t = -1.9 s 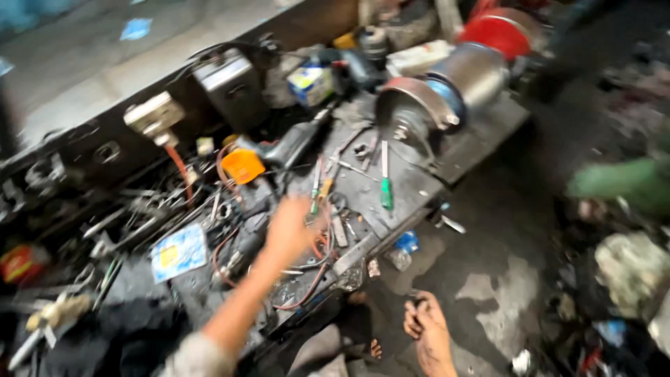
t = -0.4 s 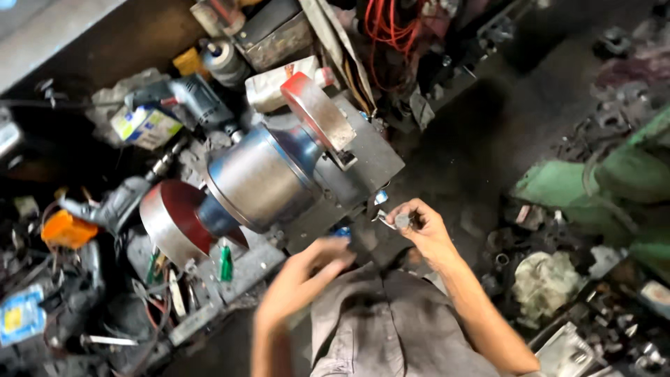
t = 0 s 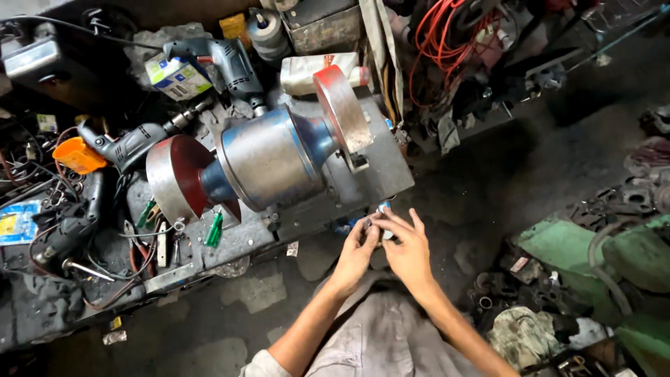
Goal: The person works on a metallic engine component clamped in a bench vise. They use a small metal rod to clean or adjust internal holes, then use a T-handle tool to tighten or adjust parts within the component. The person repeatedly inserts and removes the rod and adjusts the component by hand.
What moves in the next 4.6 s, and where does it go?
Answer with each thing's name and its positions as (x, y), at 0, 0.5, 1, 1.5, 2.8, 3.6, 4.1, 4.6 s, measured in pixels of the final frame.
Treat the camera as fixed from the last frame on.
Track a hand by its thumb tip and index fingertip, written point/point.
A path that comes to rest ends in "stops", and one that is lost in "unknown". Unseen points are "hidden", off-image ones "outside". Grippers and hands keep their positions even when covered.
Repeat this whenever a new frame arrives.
steel engine valve: (381, 218) (393, 215) (382, 217) (372, 208) (391, 212) (385, 205) (380, 200) (371, 202)
steel engine valve: (370, 224) (353, 208) (371, 227) (360, 225) (362, 224) (367, 226) (363, 221) (353, 223)
left hand: (374, 229)/(380, 217) (361, 212)/(366, 211) (391, 231)/(388, 223) (380, 224)/(380, 216) (371, 228)/(369, 225) (378, 224)/(385, 221) (376, 217)/(381, 219) (369, 220)/(373, 223)
right hand: (382, 234)/(378, 220) (386, 215)/(395, 194) (381, 208)/(380, 209) (373, 201)/(369, 205) (386, 218)/(387, 211) (376, 211)/(378, 209) (368, 202)/(369, 205) (361, 205)/(362, 210)

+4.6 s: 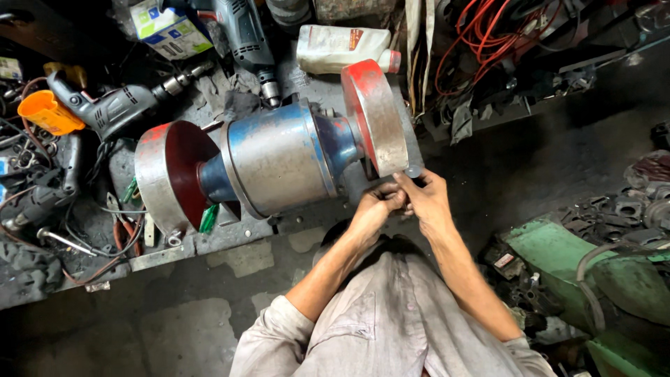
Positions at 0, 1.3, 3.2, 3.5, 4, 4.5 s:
steel engine valve: (411, 174) (340, 244) (6, 321) outside outside outside
steel engine valve: (387, 195) (396, 234) hidden hidden hidden hidden
left hand: (406, 193)/(410, 197) (361, 234)/(364, 231) (57, 303)/(63, 299) (20, 306)/(26, 298) outside outside
right hand: (400, 176)/(400, 181) (385, 213)/(388, 209) unknown

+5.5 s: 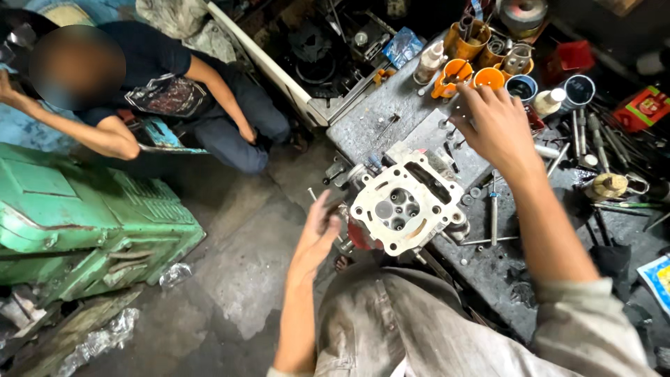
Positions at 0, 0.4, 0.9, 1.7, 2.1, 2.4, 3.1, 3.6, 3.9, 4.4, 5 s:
steel engine valve: (384, 209) (384, 209) (384, 209) hidden hidden hidden (536, 220) (423, 264) (398, 230) (371, 212) (317, 200)
left hand: (339, 219)/(336, 200) (356, 206)/(366, 195) (363, 195)/(372, 181) (368, 191)/(377, 186) (365, 190)/(375, 184) (363, 190)/(376, 187) (331, 260)/(323, 257) (376, 273)/(382, 236) (427, 246)/(417, 232) (384, 218)/(367, 205) (317, 213)/(306, 214)
right hand: (453, 127)/(460, 91) (417, 207)/(411, 198) (416, 211)/(402, 199) (394, 223)/(381, 200) (378, 223)/(371, 196) (377, 215)/(375, 196) (558, 224)/(555, 223) (465, 298)/(461, 292) (476, 274)/(478, 254) (555, 228)/(566, 226) (642, 205)/(665, 200)

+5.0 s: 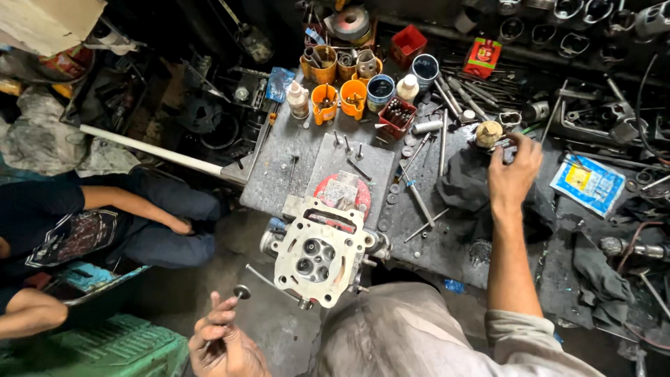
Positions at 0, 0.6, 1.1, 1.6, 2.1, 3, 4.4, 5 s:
steel engine valve: (231, 301) (231, 310) (244, 301) (354, 289) (357, 280) (372, 298) (363, 283) (374, 282)
left hand: (233, 318)/(220, 328) (225, 322)/(213, 330) (244, 306)/(235, 310) (341, 300)/(336, 307) (339, 306)/(335, 312) (367, 312)/(357, 313) (369, 299)/(336, 297) (362, 291)/(353, 287)
right hand: (498, 146)/(509, 135) (485, 150)/(485, 131) (483, 189)/(436, 164) (417, 259)/(364, 249) (387, 286)/(375, 255) (411, 294)/(385, 272) (398, 289)/(392, 264) (395, 286)/(389, 259)

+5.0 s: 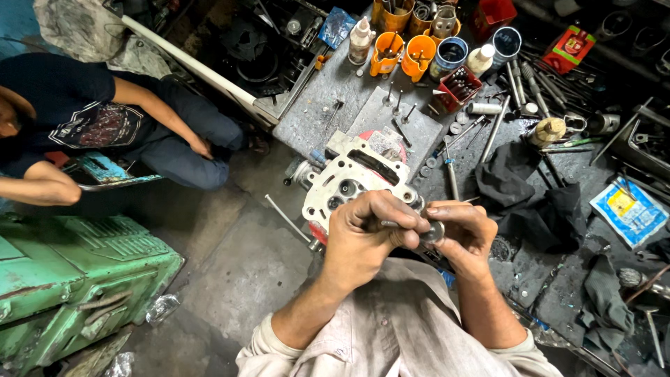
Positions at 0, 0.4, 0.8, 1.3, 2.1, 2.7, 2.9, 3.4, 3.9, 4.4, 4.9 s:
steel engine valve: (421, 228) (415, 228) (408, 227) (420, 232) (423, 236) (427, 237) (428, 237) (429, 240) (428, 243) (352, 223) (351, 224)
left hand: (414, 230)/(406, 224) (414, 236)/(399, 227) (417, 236)/(384, 228) (414, 231)/(405, 227) (418, 237)/(411, 234) (417, 234)/(414, 238) (409, 237)/(416, 245) (417, 239)/(421, 242) (431, 249)/(409, 240) (330, 218)/(327, 217) (334, 218)/(332, 219)
right hand: (435, 240)/(437, 213) (440, 243)/(441, 220) (440, 243)/(440, 220) (440, 239)/(440, 215) (442, 242)/(440, 219) (445, 242)/(442, 219) (445, 242)/(439, 220) (445, 243)/(440, 220) (454, 245)/(450, 226) (427, 215)/(414, 183) (438, 204)/(415, 181)

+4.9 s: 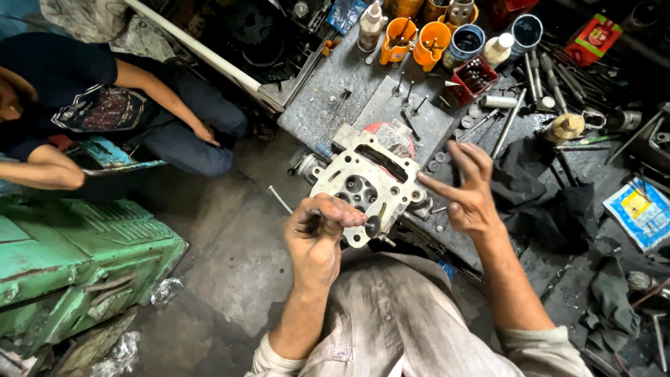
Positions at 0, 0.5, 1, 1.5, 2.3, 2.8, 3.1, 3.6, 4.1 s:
steel engine valve: (358, 222) (362, 223) (387, 232) (397, 233) (404, 236) (408, 240) (402, 234) (411, 239) (414, 238)
left hand: (340, 216)/(338, 216) (345, 217)/(343, 216) (376, 227)/(372, 224) (381, 240)/(371, 245) (385, 236)/(376, 244) (400, 243)/(383, 239) (406, 249)/(380, 236) (408, 243)/(395, 237) (403, 232)/(397, 237)
right hand: (449, 202)/(424, 176) (438, 195)/(418, 177) (448, 255)/(430, 195) (432, 259)/(412, 233) (432, 247)/(428, 210) (443, 253)/(434, 224) (443, 252)/(435, 225) (436, 246)/(432, 220) (428, 245)/(424, 218)

